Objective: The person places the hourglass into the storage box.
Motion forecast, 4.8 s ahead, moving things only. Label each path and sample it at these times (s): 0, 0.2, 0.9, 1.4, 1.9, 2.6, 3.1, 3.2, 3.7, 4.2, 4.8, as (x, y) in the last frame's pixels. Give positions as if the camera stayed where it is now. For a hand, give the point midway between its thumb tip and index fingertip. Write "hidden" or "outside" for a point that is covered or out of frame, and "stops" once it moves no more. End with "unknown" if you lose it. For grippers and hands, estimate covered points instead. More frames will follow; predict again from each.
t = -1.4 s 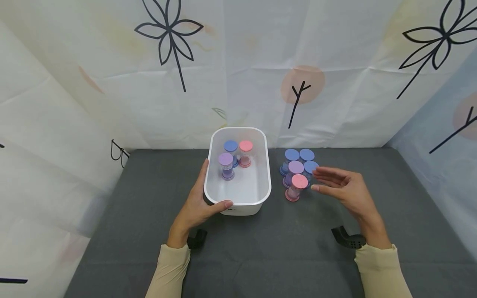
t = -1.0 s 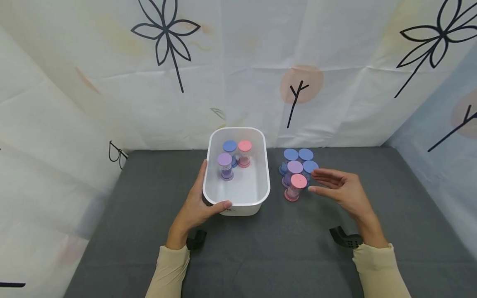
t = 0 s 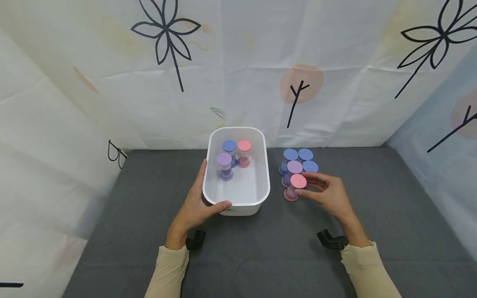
pink hourglass: (294, 187) (294, 187) (294, 188) (293, 189) (294, 189) (296, 190) (297, 187) (298, 185) (290, 163) (256, 152) (241, 162)
right hand: (300, 184) (298, 184) (296, 185) (294, 186) (295, 185) (299, 186) (302, 183) (302, 180) (293, 156) (256, 144) (236, 156)

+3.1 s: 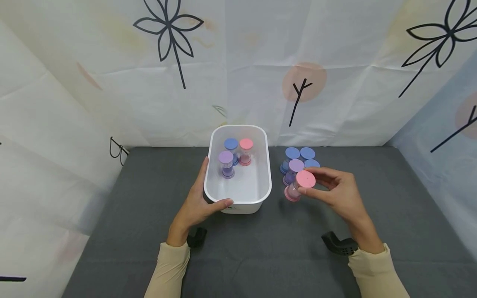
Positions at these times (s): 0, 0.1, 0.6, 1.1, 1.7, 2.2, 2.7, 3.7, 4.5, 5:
pink hourglass: (299, 186) (300, 184) (293, 161) (259, 151) (243, 160) (243, 161) (244, 165) stops
right hand: (304, 181) (305, 179) (296, 155) (258, 142) (238, 154) (238, 157) (241, 161) (244, 161) (244, 155) (263, 154)

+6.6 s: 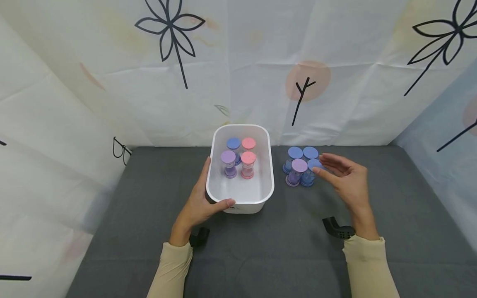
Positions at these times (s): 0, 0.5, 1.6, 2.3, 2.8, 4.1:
blue hourglass: (311, 173) (311, 173) (311, 173) (324, 170) (327, 169) (245, 164)
right hand: (320, 163) (327, 163) (314, 166) (329, 163) (333, 161) (241, 156)

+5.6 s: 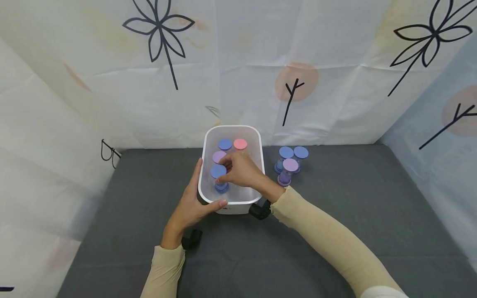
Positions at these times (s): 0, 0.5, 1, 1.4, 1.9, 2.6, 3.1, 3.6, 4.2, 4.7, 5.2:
purple hourglass: (287, 172) (287, 172) (287, 172) (287, 172) (287, 172) (290, 173) (289, 173) (295, 167) (291, 149) (264, 154) (246, 166)
right hand: (215, 175) (216, 175) (217, 176) (225, 164) (268, 156) (292, 165) (290, 166) (295, 160) (290, 141) (263, 147) (239, 160)

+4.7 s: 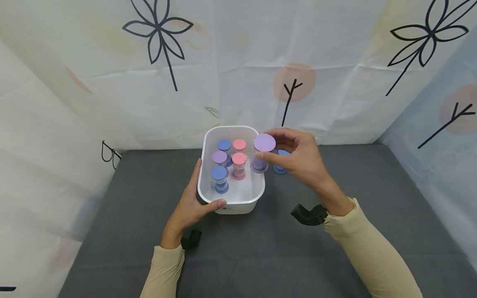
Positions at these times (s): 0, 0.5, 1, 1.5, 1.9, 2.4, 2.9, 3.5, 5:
purple hourglass: (262, 153) (244, 166) (238, 175) (238, 177) stops
right hand: (261, 147) (238, 160) (233, 173) (234, 177) (234, 179) (235, 180) (236, 178) (239, 168) (304, 154)

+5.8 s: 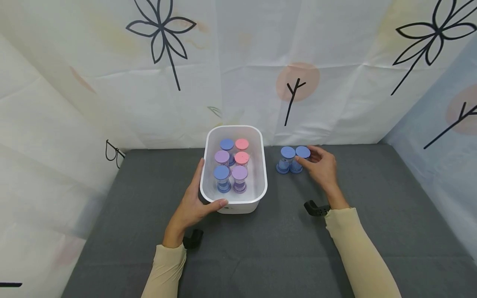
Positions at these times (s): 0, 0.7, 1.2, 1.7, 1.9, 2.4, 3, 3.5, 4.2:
blue hourglass: (300, 160) (307, 157) (308, 148) (280, 154) (265, 160) (237, 177) (224, 188) (221, 193) (221, 194)
right hand: (302, 152) (309, 148) (311, 139) (283, 147) (265, 155) (232, 173) (217, 188) (215, 193) (216, 194)

